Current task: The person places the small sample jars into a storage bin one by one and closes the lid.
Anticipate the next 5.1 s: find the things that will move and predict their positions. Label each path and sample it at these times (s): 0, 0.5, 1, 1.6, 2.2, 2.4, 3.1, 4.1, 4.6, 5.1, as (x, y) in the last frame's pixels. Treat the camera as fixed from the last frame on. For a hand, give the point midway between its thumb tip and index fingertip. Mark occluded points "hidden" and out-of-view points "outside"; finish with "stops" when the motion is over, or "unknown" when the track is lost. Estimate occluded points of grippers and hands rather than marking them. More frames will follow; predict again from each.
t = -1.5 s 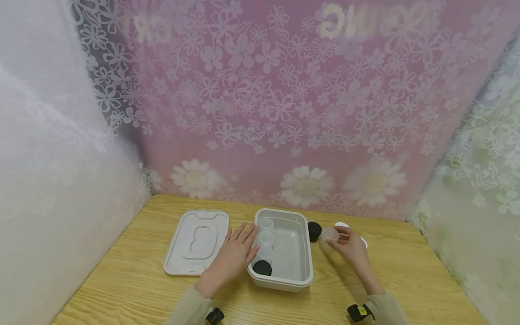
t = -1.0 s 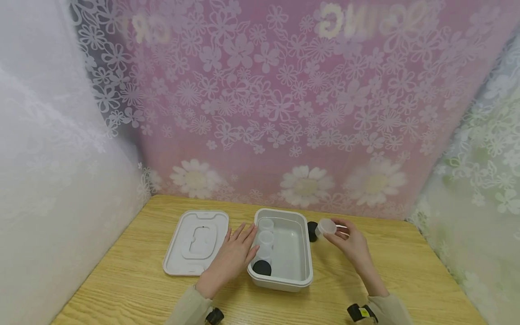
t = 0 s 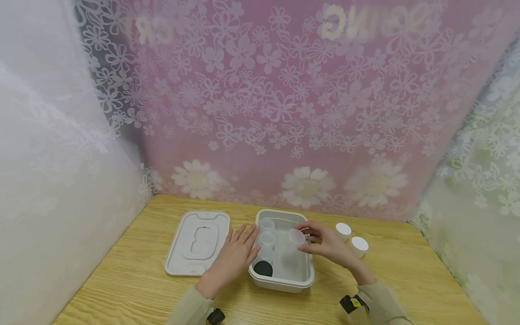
clear plastic sample jar: (297, 239) (287, 262) (285, 270) stops
black sample jar: (315, 231) (315, 231) (315, 231) (315, 231) (315, 231) (315, 231) (315, 232) (316, 219) (299, 229) (288, 246)
right hand: (302, 237) (293, 258) (293, 268) (289, 245) (322, 215) (325, 215) (320, 227) (323, 214) (305, 225) (294, 242)

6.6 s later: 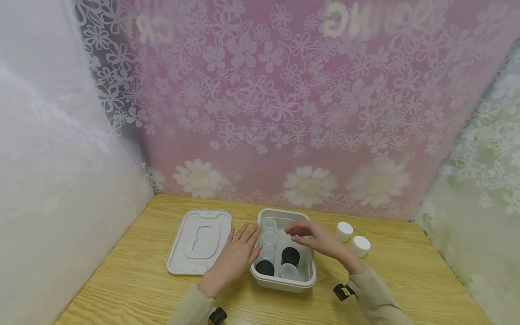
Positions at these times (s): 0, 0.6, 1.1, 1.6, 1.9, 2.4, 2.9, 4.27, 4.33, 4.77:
white sample jar: (360, 246) (360, 246) (360, 246) (361, 246) (360, 247) (356, 238) (342, 236) (296, 232) (295, 233) (291, 238)
right hand: (294, 235) (330, 222) (361, 227) (367, 238) (365, 243) (362, 236) (348, 234) (302, 231) (301, 232) (297, 235)

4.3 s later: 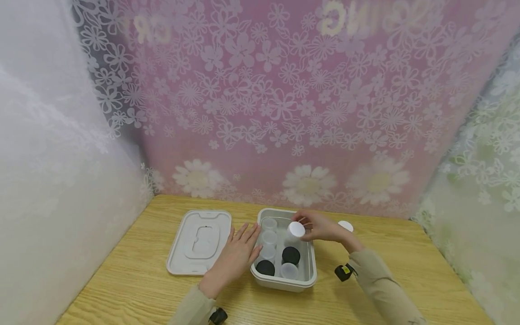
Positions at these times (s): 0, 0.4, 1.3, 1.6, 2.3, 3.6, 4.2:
white sample jar: (345, 227) (345, 227) (345, 227) (345, 227) (345, 227) (344, 230) (334, 222)
right hand: (301, 231) (297, 234) (295, 237) (297, 222) (329, 208) (349, 227) (340, 220)

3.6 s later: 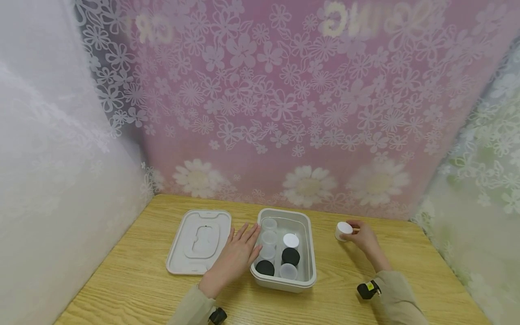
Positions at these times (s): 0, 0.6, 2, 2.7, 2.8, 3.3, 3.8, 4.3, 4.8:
white sample jar: (344, 231) (334, 222) (298, 219) (292, 225) (292, 225) (292, 227) stops
right hand: (349, 228) (340, 221) (305, 217) (297, 224) stops

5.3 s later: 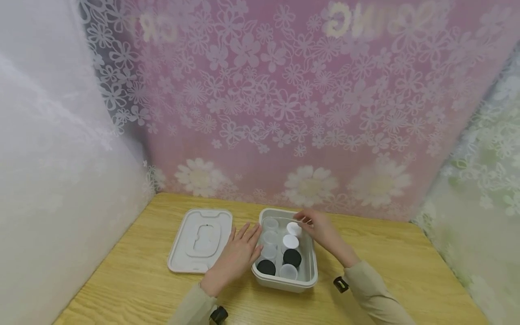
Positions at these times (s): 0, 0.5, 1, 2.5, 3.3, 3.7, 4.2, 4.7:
white storage bin lid: (202, 240) (202, 240) (202, 240) (201, 241) (194, 235) (194, 230) (203, 223) (230, 224)
left hand: (268, 235) (269, 234) (252, 223) (181, 244) (170, 244) (168, 238) (178, 226) (206, 217)
right hand: (301, 221) (306, 213) (287, 212) (229, 233) (229, 236) (228, 232) (239, 227) (270, 225)

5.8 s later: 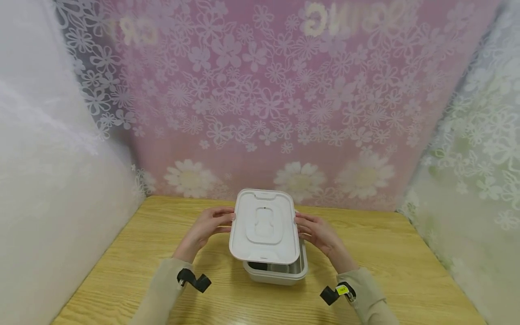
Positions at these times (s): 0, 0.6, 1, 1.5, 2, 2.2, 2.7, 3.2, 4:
white storage bin lid: (264, 225) (270, 218) (272, 208) (274, 198) (279, 209) (278, 211) (278, 211) (275, 218) (273, 233)
left hand: (241, 212) (246, 208) (246, 204) (247, 206) (250, 209) (252, 210) (252, 207) (251, 209) (250, 221)
right hand: (300, 216) (305, 211) (307, 203) (312, 200) (317, 207) (316, 209) (315, 203) (313, 216) (309, 229)

